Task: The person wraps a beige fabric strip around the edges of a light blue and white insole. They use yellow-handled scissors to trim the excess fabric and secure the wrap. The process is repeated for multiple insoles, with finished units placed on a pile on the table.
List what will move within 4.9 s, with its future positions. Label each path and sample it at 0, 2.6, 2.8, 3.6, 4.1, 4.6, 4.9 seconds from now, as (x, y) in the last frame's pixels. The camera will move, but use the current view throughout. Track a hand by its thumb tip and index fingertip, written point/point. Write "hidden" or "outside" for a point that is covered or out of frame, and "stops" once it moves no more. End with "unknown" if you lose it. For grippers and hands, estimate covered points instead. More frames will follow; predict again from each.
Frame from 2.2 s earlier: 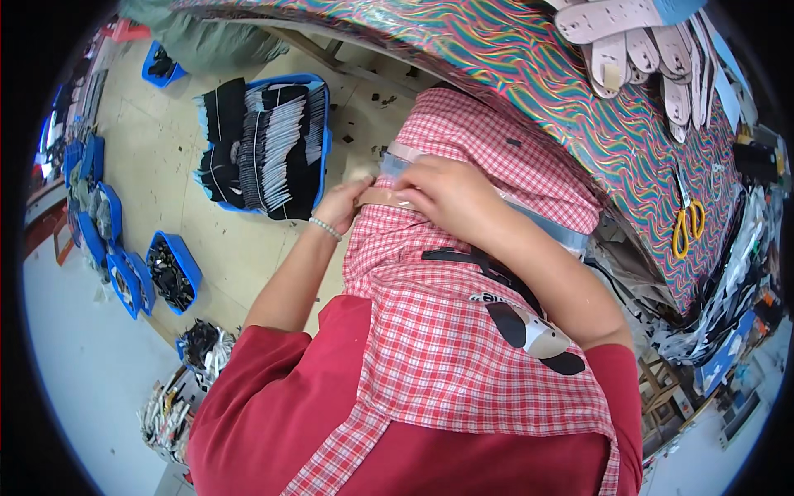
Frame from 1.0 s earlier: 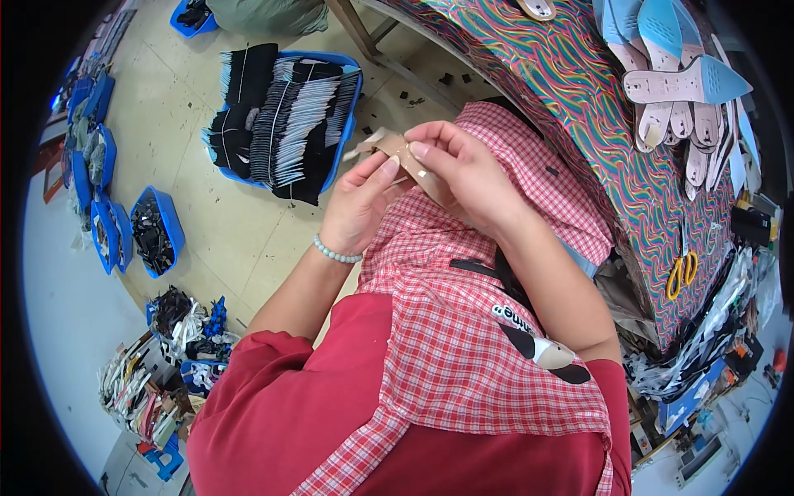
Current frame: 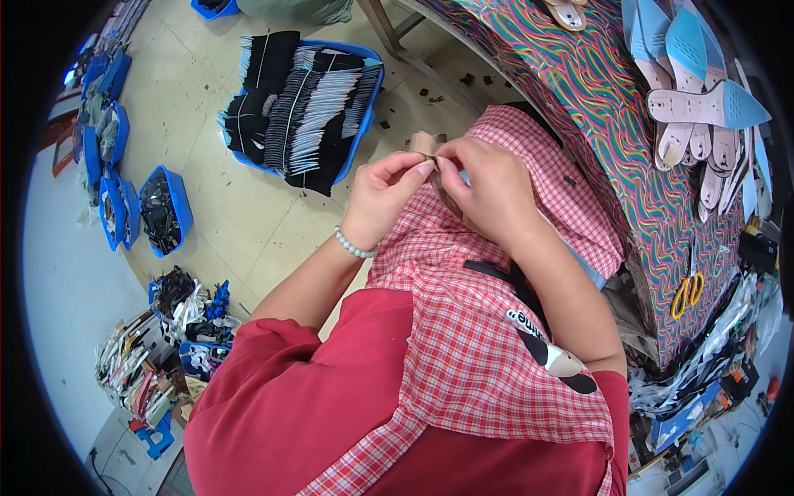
beige fabric strip: (426, 151) (470, 252) (460, 252) (571, 377) (654, 193) (661, 201) (633, 198)
right hand: (449, 162)/(452, 157) (550, 384)/(551, 385) (552, 377)/(551, 371) (609, 375)/(618, 366) (610, 266)/(575, 254) (680, 225)/(681, 192) (687, 193)/(693, 178)

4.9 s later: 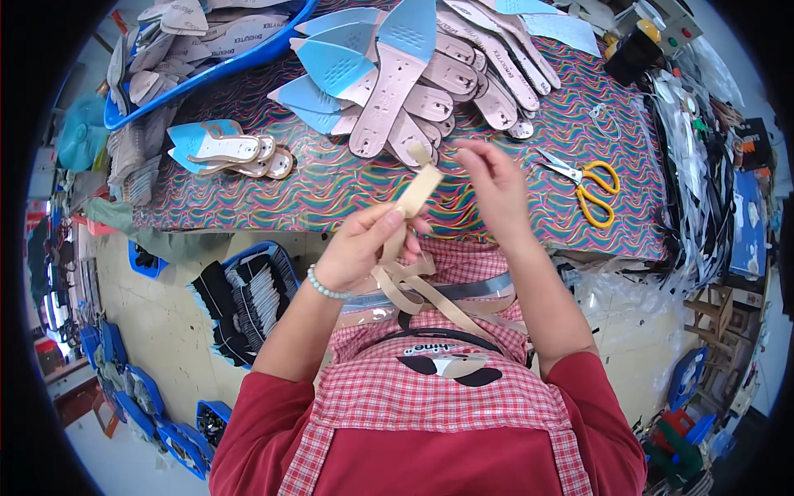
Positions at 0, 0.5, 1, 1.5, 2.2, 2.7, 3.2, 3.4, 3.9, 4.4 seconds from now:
beige fabric strip: (397, 242) (385, 275) (450, 291) (466, 316) (434, 281) (399, 271) (412, 285) (425, 280) (462, 248) (441, 204)
yellow-handled scissors: (583, 184) (583, 184) (572, 184) (542, 316) (574, 180) stops
light blue and white insole: (395, 77) (395, 77) (395, 77) (395, 77) (395, 77) (357, 79) (404, 32) (436, 47) (359, 86) (359, 86)
light blue and white insole: (515, 5) (515, 5) (515, 5) (515, 5) (515, 5) (515, 5) (515, 5) (515, 5) outside outside
left hand: (396, 210)/(422, 213) (385, 224)/(396, 196) (485, 229)/(488, 222) (529, 252)/(522, 254) (512, 185)/(511, 178) (365, 57)/(378, 57) (396, 27)/(372, 1) (433, 61)/(400, 29) outside outside
right hand: (456, 161)/(456, 138) (467, 206)/(473, 199) (596, 213)/(594, 175) (537, 333)/(538, 299) (529, 202)/(535, 174) (402, 154)/(404, 146) (491, 209)/(473, 204) (498, 211)/(481, 207) (493, 95)/(492, 80) (503, 43)/(505, 37)

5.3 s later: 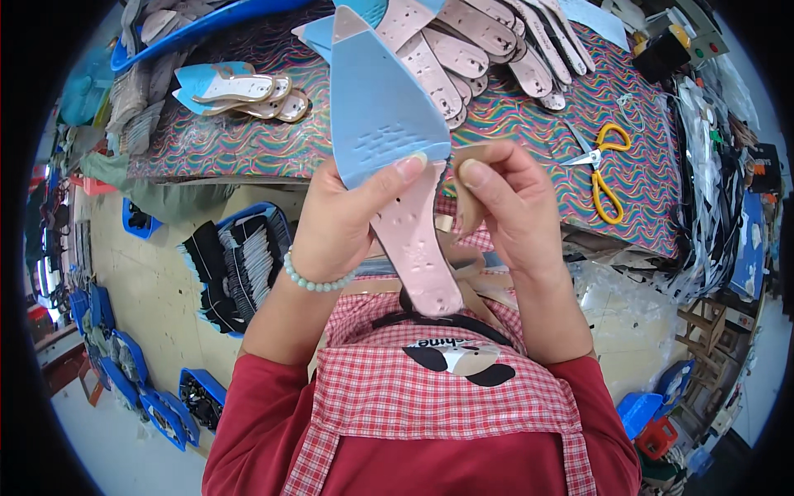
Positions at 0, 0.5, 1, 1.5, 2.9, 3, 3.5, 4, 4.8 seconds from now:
beige fabric strip: (466, 217) (459, 233) (437, 195) (482, 158) (434, 257) (461, 172) (472, 184) (537, 167) (442, 191)
light blue and white insole: (399, 167) (432, 183) (363, 177) (448, 124) (333, 132) (351, 135) (436, 191) (454, 200) (396, 199)
left hand: (410, 165)/(414, 143) (430, 181)/(435, 154) (370, 154)/(425, 105) (464, 139)/(435, 98) (310, 98)/(349, 105) (361, 92)/(407, 101) (426, 196)/(439, 172) (469, 235)/(481, 200) (383, 144)/(447, 139)
right hand: (468, 163)/(469, 153) (471, 175)/(475, 163) (456, 219)/(451, 191) (461, 201)/(477, 193) (439, 235)/(452, 189) (462, 207)/(464, 180) (507, 212)/(495, 174) (569, 175)/(548, 102) (449, 229)/(466, 214)

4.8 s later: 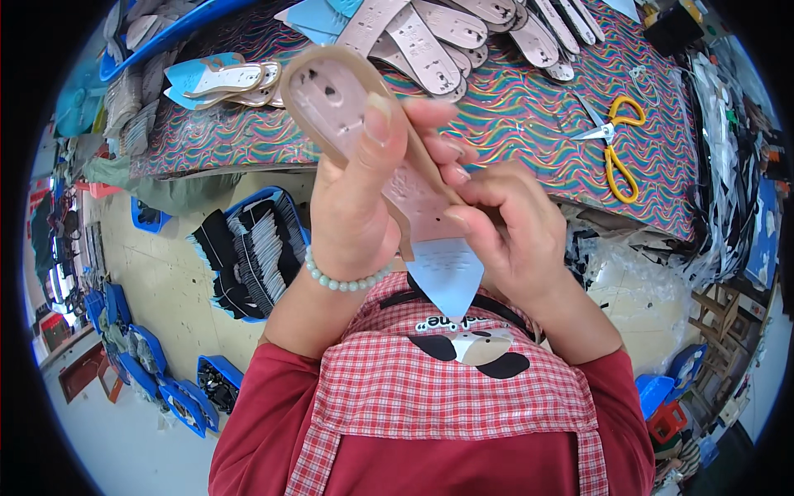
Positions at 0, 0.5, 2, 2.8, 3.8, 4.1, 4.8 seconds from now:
beige fabric strip: (434, 174) (424, 179) (472, 109) (510, 103) (495, 147) (427, 227) (457, 175)
yellow-handled scissors: (612, 139) (612, 139) (586, 203) (623, 121) stops
light blue and white insole: (372, 21) (372, 21) (372, 21) (372, 21) (372, 21) outside (378, 135)
light blue and white insole: (395, 180) (323, 192) (424, 106) (522, 95) (203, 79) (201, 72) (201, 72)
left hand: (358, 127)/(435, 116) (400, 163)/(414, 148) (426, 89)/(453, 89) (477, 103)/(488, 111) (273, 98)/(265, 59) (407, 18)/outside (412, 150)/(415, 126)
right hand: (447, 213)/(466, 196) (454, 198)/(441, 187) (560, 229)/(581, 175) (562, 157)/(562, 143) (510, 80)/(526, 75) (445, 69)/(430, 50) (467, 145)/(463, 136)

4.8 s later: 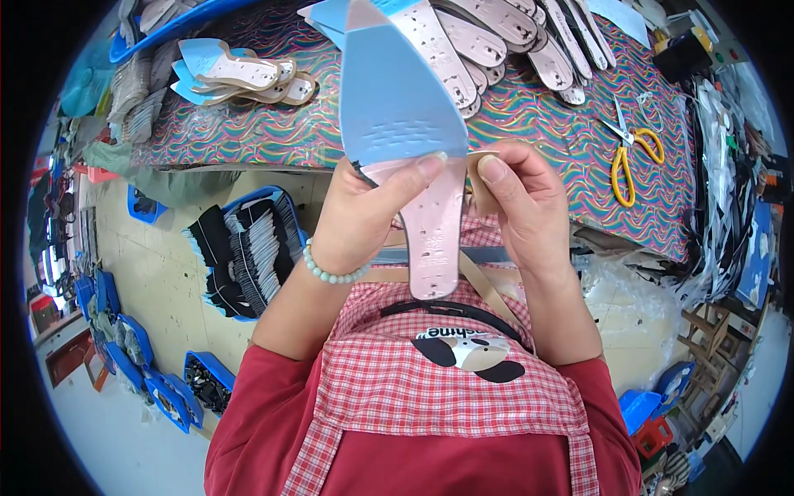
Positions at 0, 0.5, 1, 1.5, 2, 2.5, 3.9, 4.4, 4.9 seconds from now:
beige fabric strip: (481, 198) (487, 209) (452, 165) (489, 168) (475, 197) (479, 183) (515, 159) (437, 184) (444, 164)
light blue and white insole: (416, 155) (431, 166) (373, 163) (445, 103) (437, 128) (320, 133) (421, 188) (398, 182) (389, 164)
left hand: (432, 167)/(436, 142) (446, 174)/(447, 136) (373, 120)/(430, 89) (475, 119)/(471, 99) (460, 155)/(479, 149) (349, 94)/(399, 121) (442, 187)/(453, 159) (413, 139)/(442, 124) (398, 186)/(467, 150)
right hand: (486, 166)/(481, 156) (482, 170)/(489, 157) (471, 176)/(441, 171) (468, 189)/(482, 193) (481, 149)/(476, 130) (480, 200)/(491, 144) (543, 188)/(547, 152) (454, 203)/(468, 188) (435, 224)/(458, 192)

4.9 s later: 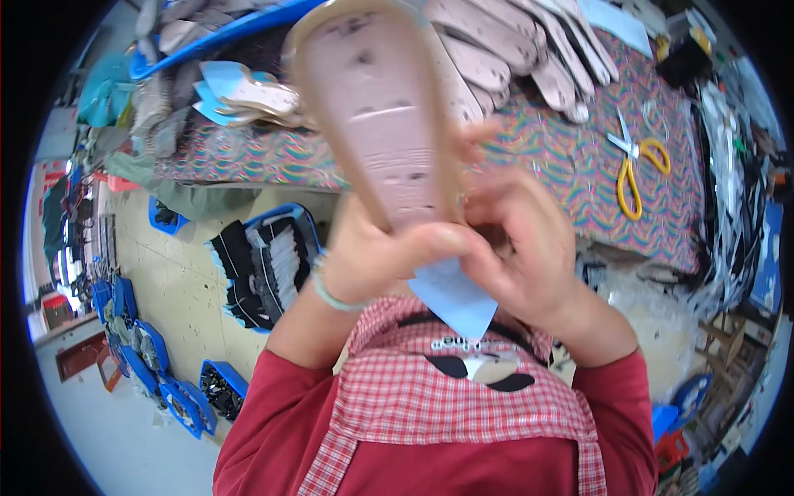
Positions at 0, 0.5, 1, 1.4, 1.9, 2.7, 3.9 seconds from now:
beige fabric strip: (452, 186) (341, 190) (428, 217) (429, 203) (447, 217) (485, 174) (532, 194)
yellow-handled scissors: (634, 159) (634, 159) (634, 159) (634, 159) (634, 159) (521, 255) (633, 170)
light blue and white insole: (403, 186) (259, 176) (373, 194) (381, 189) (374, 183) (427, 171) (440, 212)
left hand: (408, 206)/(470, 173) (238, 150)/(281, 160) (382, 180)/(401, 185) (416, 201)/(423, 189) (381, 193)/(408, 184) (437, 145)/(475, 147) (367, 108)/(455, 75)
right hand: (445, 239)/(465, 211) (384, 232)/(375, 172) (437, 239)/(433, 239) (431, 226)/(428, 223) (551, 190)/(558, 160) (491, 289)/(520, 207) (498, 218)/(497, 222)

